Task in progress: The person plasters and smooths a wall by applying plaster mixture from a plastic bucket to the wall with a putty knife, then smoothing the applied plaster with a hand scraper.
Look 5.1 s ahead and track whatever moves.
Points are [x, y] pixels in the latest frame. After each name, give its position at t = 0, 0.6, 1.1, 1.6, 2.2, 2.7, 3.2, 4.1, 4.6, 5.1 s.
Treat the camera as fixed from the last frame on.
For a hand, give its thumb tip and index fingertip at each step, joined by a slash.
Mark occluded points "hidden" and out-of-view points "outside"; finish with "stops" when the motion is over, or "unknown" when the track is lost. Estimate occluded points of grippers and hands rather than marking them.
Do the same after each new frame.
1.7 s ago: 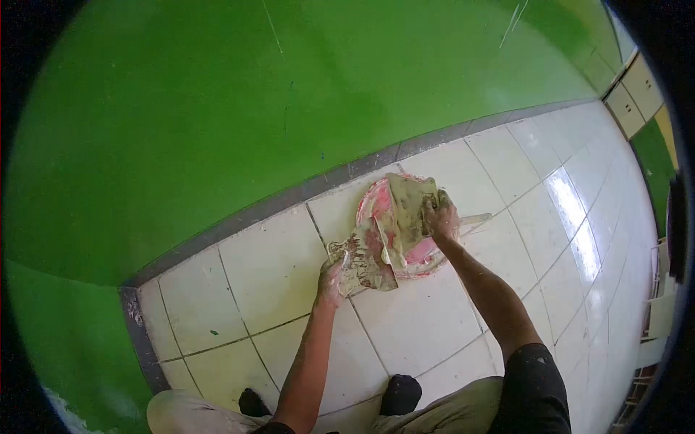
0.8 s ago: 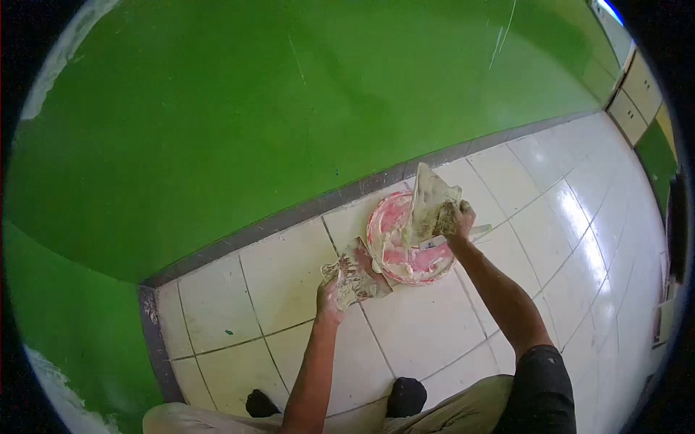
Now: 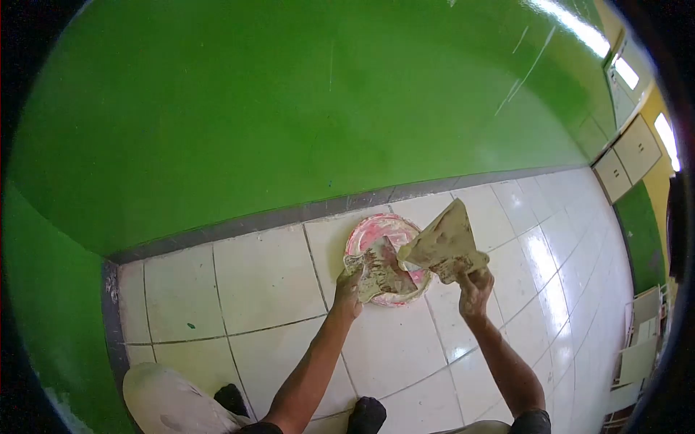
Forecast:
wide plaster-covered scraper: [447, 242] [406, 267] [407, 258] [450, 247] [420, 252] [425, 237] [432, 231] [468, 256] [422, 260] [422, 241]
smaller red plaster-smeared scraper: [381, 270] [369, 269] [368, 272] [374, 264] [366, 265] [377, 269] [372, 265] [368, 258] [381, 268] [382, 277]
left hand: [364, 264]/[368, 259] [358, 261]/[364, 249] [353, 265]/[359, 248] [350, 265]/[356, 251] [351, 267]/[361, 249] [355, 265]/[368, 251] [353, 267]/[360, 251] [345, 272]/[349, 260] [379, 288]/[375, 272] [377, 297]/[381, 276]
right hand: [460, 267]/[460, 260] [429, 290]/[427, 279] [434, 292]/[427, 279] [466, 267]/[464, 260] [447, 250]/[438, 252] [448, 238]/[437, 238] [456, 262]/[457, 249] [489, 256]/[483, 250] [446, 253]/[438, 251] [452, 241]/[440, 242]

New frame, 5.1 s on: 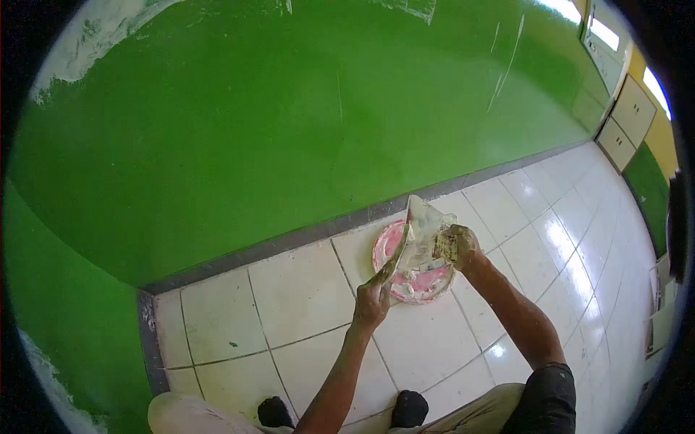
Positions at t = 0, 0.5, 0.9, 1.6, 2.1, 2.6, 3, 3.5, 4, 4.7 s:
wide plaster-covered scraper: [425, 232] [450, 159] [465, 68] outside outside [161, 29] outside [500, 18] [140, 57] [257, 90]
smaller red plaster-smeared scraper: [392, 261] [370, 262] [332, 225] [240, 251] [240, 277] [243, 278] [259, 289] [263, 280] [114, 247] [140, 226]
left hand: [390, 278]/[391, 261] [363, 272]/[361, 262] [304, 225]/[309, 221] [201, 257]/[209, 239] [203, 287]/[213, 264] [203, 290]/[216, 267] [219, 298]/[232, 273] [225, 291]/[239, 269] [78, 268]/[95, 243] [94, 252]/[114, 222]
right hand: [450, 227]/[440, 230] [475, 174]/[470, 173] [495, 87]/[486, 79] [381, 11]/outside outside [200, 63]/[183, 5] [438, 2]/outside [498, 31]/[496, 31] [164, 98]/[131, 55] [294, 108]/[264, 74]

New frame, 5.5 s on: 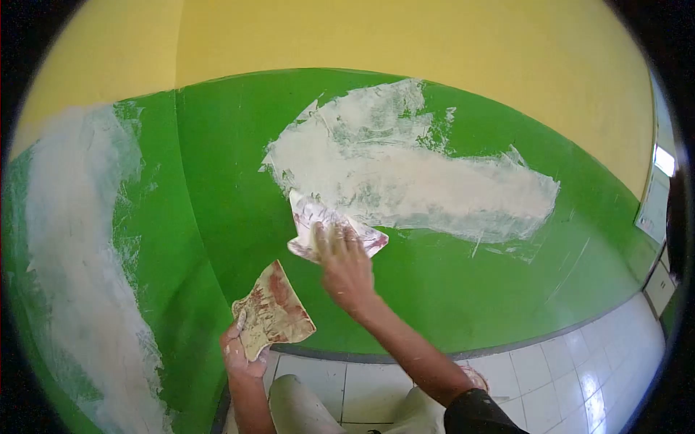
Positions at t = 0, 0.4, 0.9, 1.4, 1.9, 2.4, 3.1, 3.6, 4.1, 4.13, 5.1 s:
wide plaster-covered scraper: [326, 227] [390, 202] [517, 212] [298, 217] [345, 183] [486, 168] [294, 140] [460, 188] [283, 182] [283, 195] [454, 194]
smaller red plaster-smeared scraper: [273, 311] [294, 317] [299, 317] [271, 323] [285, 323] [285, 298] [246, 303] [254, 312] [254, 313] [255, 314] [262, 319]
left hand: [239, 315]/[252, 306] [260, 318]/[273, 311] [265, 321]/[279, 313] [240, 332]/[251, 323] [254, 328]/[265, 320] [249, 300]/[263, 292] [213, 310]/[226, 300] [222, 315]/[236, 307] [222, 318]/[234, 311] [222, 319]/[234, 312] [233, 323]/[244, 316]
right hand: [336, 256]/[329, 223] [387, 229]/[375, 202] [508, 221]/[510, 220] [300, 240]/[300, 209] [341, 211]/[332, 186] [468, 194]/[468, 184] [301, 175]/[284, 151] [456, 215]/[451, 185] [295, 200]/[285, 175] [291, 211]/[282, 188] [449, 222]/[448, 203]

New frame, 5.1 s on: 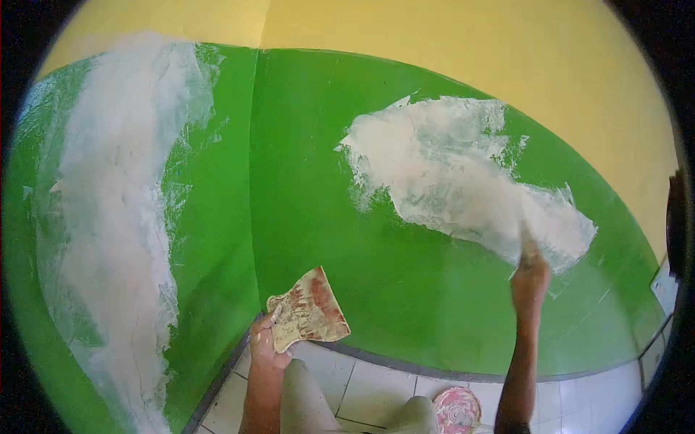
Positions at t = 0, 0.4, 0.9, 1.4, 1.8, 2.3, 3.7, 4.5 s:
wide plaster-covered scraper: [527, 231] [429, 196] [587, 284] [470, 213] [583, 238] [489, 197] [490, 214] [545, 288]
smaller red plaster-smeared scraper: [307, 310] [303, 309] [301, 309] [318, 316] [321, 319] [312, 320] [305, 322] [320, 330]
left hand: [274, 308]/[288, 303] [270, 308]/[284, 302] [270, 304]/[285, 300] [287, 307]/[303, 304] [288, 310]/[303, 308] [281, 313]/[292, 309] [278, 315]/[292, 312] [293, 321]/[306, 318]
right hand: [516, 256]/[519, 238] [418, 230]/[430, 193] [574, 289]/[575, 286] [468, 259]/[483, 226] [561, 259]/[572, 244] [492, 244]/[497, 207] [472, 247]/[486, 224] [528, 300]/[527, 297]

